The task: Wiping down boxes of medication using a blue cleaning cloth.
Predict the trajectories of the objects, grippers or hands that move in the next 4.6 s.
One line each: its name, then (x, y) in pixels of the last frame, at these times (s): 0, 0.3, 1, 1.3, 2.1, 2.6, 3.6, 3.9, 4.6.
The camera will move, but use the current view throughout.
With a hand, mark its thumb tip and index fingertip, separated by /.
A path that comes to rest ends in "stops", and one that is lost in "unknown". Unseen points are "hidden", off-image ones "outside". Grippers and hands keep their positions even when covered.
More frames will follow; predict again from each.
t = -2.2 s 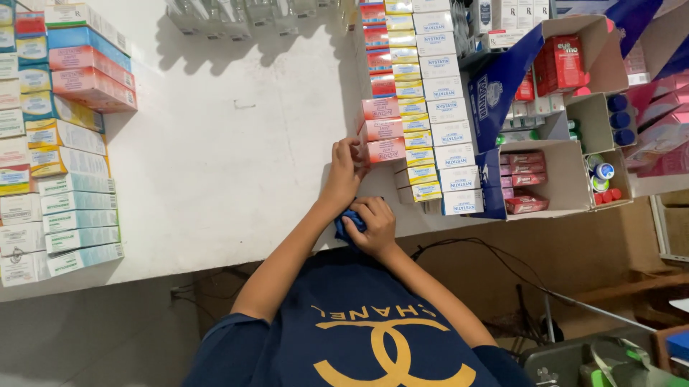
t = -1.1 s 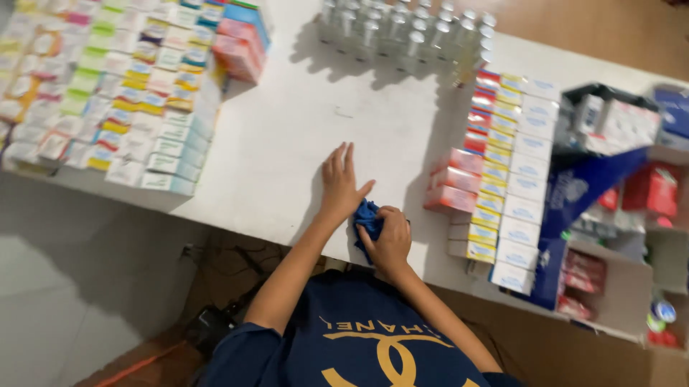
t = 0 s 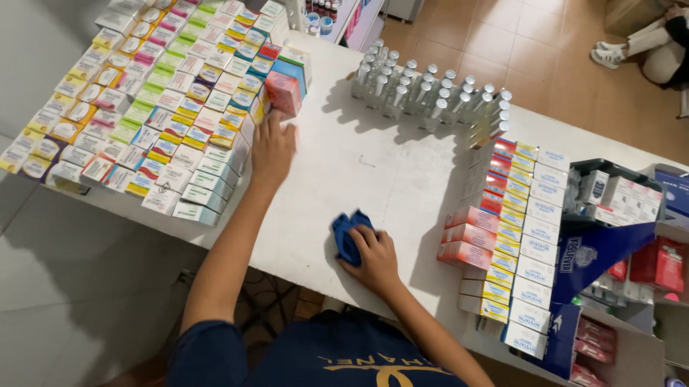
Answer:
blue cleaning cloth: (349, 234) (395, 270) (438, 264) (455, 268) (457, 299) (414, 297) (434, 265) (434, 279) (429, 293)
pink Rx medicine box: (282, 95) (351, 240) (395, 257) (416, 290) (415, 296) (390, 246) (403, 276) (392, 256) (393, 261)
left hand: (293, 129)/(290, 129) (359, 237)/(340, 223) (401, 277)/(390, 246) (448, 341)/(420, 253) (413, 329)/(418, 276) (366, 245)/(383, 220) (436, 313)/(418, 255) (416, 269)/(399, 247) (408, 295)/(382, 233)
right hand: (343, 261)/(349, 230) (392, 281)/(400, 257) (422, 285)/(436, 262) (445, 291)/(461, 261) (448, 329)/(444, 266) (411, 318)/(403, 297) (423, 272)/(428, 259) (432, 276)/(435, 256) (416, 291)/(435, 249)

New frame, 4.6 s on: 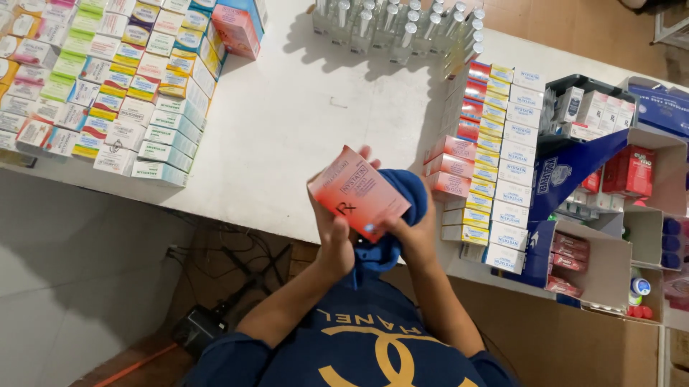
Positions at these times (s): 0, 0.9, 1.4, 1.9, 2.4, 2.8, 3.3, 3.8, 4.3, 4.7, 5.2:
blue cleaning cloth: (394, 220) (387, 200) (378, 208) (374, 210) (399, 206) (384, 224) (395, 217) (399, 207) (411, 206) (409, 210) (379, 222)
pink Rx medicine box: (357, 195) (354, 190) (353, 177) (370, 162) (366, 182) (347, 168) (367, 170) (368, 167) (368, 170) (371, 172) (374, 173)
left hand: (364, 218)/(336, 160) (335, 196)/(340, 147) (307, 171)/(334, 137) (376, 173)/(337, 126) (363, 173)/(346, 134) (350, 172)/(310, 134) (348, 200)/(329, 139) (364, 206)/(329, 139) (357, 205)/(328, 140) (358, 207)/(331, 140) (347, 207)/(334, 148)
right hand: (380, 220)/(398, 177) (376, 219)/(387, 200) (354, 244)/(376, 203) (362, 220)/(369, 209) (401, 190)/(417, 165) (377, 214)/(387, 195) (392, 200)/(389, 185) (402, 205)/(388, 190) (406, 218)/(390, 204) (416, 212)/(406, 191) (369, 249)/(371, 200)

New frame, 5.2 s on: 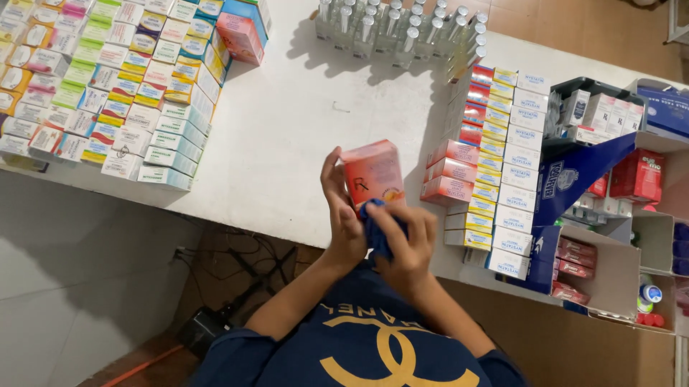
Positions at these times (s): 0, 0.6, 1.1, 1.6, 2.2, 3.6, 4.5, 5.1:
blue cleaning cloth: (377, 226) (409, 203) (410, 215) (415, 226) (440, 231) (501, 286) (455, 227) (424, 269)
pink Rx medicine box: (372, 177) (383, 209) (385, 196) (385, 202) (416, 196) (469, 228) (410, 203) (432, 218)
left hand: (346, 211)/(335, 153) (410, 227)/(392, 185) (388, 201)/(375, 169) (375, 189)/(386, 158) (441, 227)/(412, 166) (490, 257)/(487, 201) (411, 200)/(418, 169) (426, 219)/(437, 196)
right hand: (367, 252)/(369, 204) (408, 185)/(425, 142) (430, 170)/(409, 171) (420, 180)/(415, 172) (456, 209)/(445, 205) (543, 265)/(530, 240) (459, 211)/(468, 190) (420, 263)/(427, 260)

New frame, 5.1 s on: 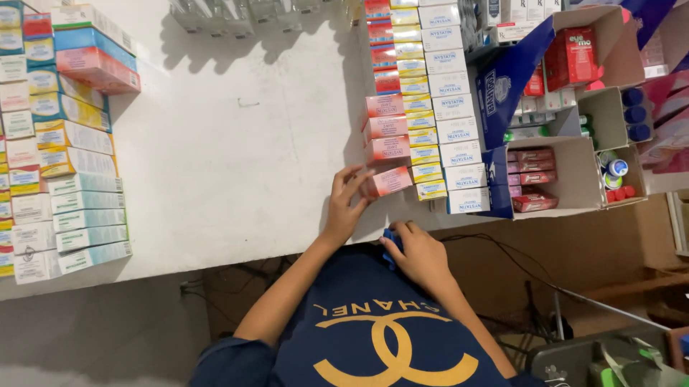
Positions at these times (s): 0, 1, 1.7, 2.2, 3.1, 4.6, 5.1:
blue cleaning cloth: (391, 243) (354, 241) (197, 161) (274, 213) (230, 266) (223, 294) (215, 290)
pink Rx medicine box: (386, 183) (392, 163) stops
pink Rx medicine box: (97, 70) (97, 70) (82, 73) (156, 111) (230, 262) (190, 271) (201, 258)
left hand: (373, 196)/(374, 170) (356, 192)/(338, 170) (96, 90)/(66, 64) (157, 131)/(126, 111) (204, 289)/(207, 254) (132, 313)/(124, 259) (170, 288)/(150, 250)
right hand: (384, 241)/(393, 231) (346, 240)/(363, 225) (198, 200)/(184, 165) (272, 232)/(273, 218) (239, 263)/(211, 238) (239, 302)/(209, 299) (232, 283)/(186, 282)

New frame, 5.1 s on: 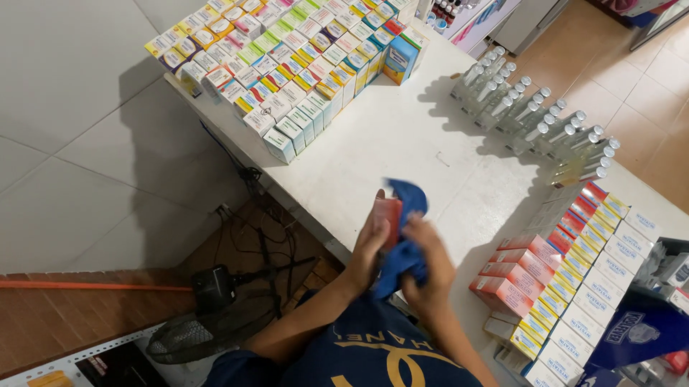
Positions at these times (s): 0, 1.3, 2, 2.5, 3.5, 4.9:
blue cleaning cloth: (403, 249) (463, 283) (512, 277) (543, 271) (472, 332) (401, 183)
pink Rx medicine box: (386, 221) (433, 237) (454, 240) (469, 263) (480, 315) (488, 319)
left hand: (389, 221)/(384, 188) (457, 235)/(453, 219) (461, 220)/(474, 222) (509, 265)/(525, 250) (497, 307)/(530, 301) (416, 127)/(419, 91)
right hand: (407, 256)/(404, 228) (449, 280)/(473, 265) (507, 269)/(521, 263) (517, 285)/(528, 269) (480, 339)/(489, 339) (390, 199)/(399, 171)

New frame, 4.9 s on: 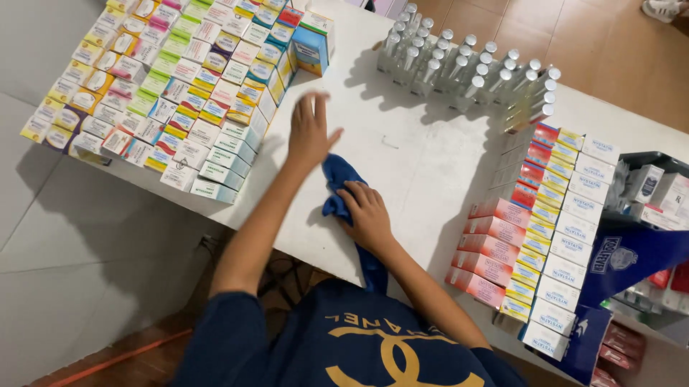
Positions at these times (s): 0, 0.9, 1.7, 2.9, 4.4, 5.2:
blue cleaning cloth: (344, 199) (357, 205) (396, 296) (509, 327) (468, 314) (488, 321)
light blue medicine box: (310, 51) (384, 152) (430, 244) (449, 306) (437, 331) (461, 304)
white medicine box with green and yellow stripes: (318, 27) (390, 136) (431, 221) (443, 234) stops
left hand: (341, 131)/(327, 96) (376, 159)/(393, 121) (438, 256)/(441, 231) (495, 360)/(466, 289) (450, 324)/(461, 282) (503, 363)/(482, 297)
right hand: (339, 218)/(337, 189) (351, 224)/(357, 205) (406, 318)/(400, 292) (492, 325)/(504, 305) (456, 307)/(476, 288) (471, 356)/(480, 306)

